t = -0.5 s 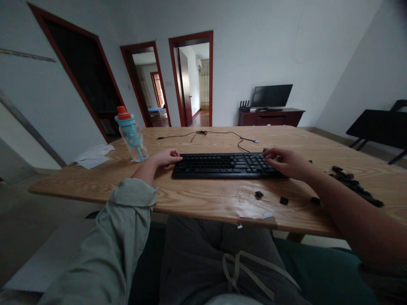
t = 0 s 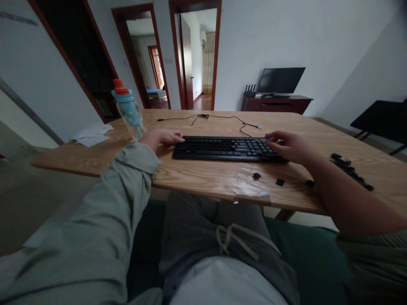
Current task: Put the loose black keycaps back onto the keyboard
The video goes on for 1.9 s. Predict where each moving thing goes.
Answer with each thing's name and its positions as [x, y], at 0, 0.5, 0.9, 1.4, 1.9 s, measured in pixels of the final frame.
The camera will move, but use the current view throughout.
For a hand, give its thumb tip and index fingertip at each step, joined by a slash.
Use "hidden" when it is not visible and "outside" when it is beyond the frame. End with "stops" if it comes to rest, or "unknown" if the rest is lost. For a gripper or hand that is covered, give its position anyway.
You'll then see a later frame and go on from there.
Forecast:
left hand: [186, 145]/[180, 142] [185, 143]/[178, 142] [184, 144]/[179, 142] [177, 142]/[181, 143] [178, 143]/[182, 142]
right hand: [265, 144]/[264, 142] [265, 142]/[264, 141] [264, 144]/[264, 143] [264, 146]/[263, 146] [272, 139]/[270, 141]

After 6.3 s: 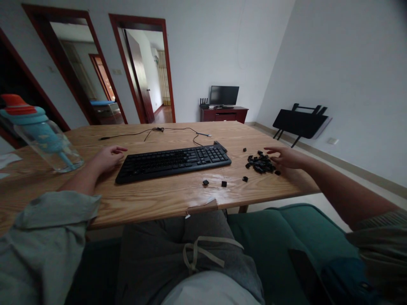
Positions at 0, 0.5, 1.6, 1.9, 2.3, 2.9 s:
small black keycap: hidden hidden hidden [255, 159] [249, 155] [234, 149]

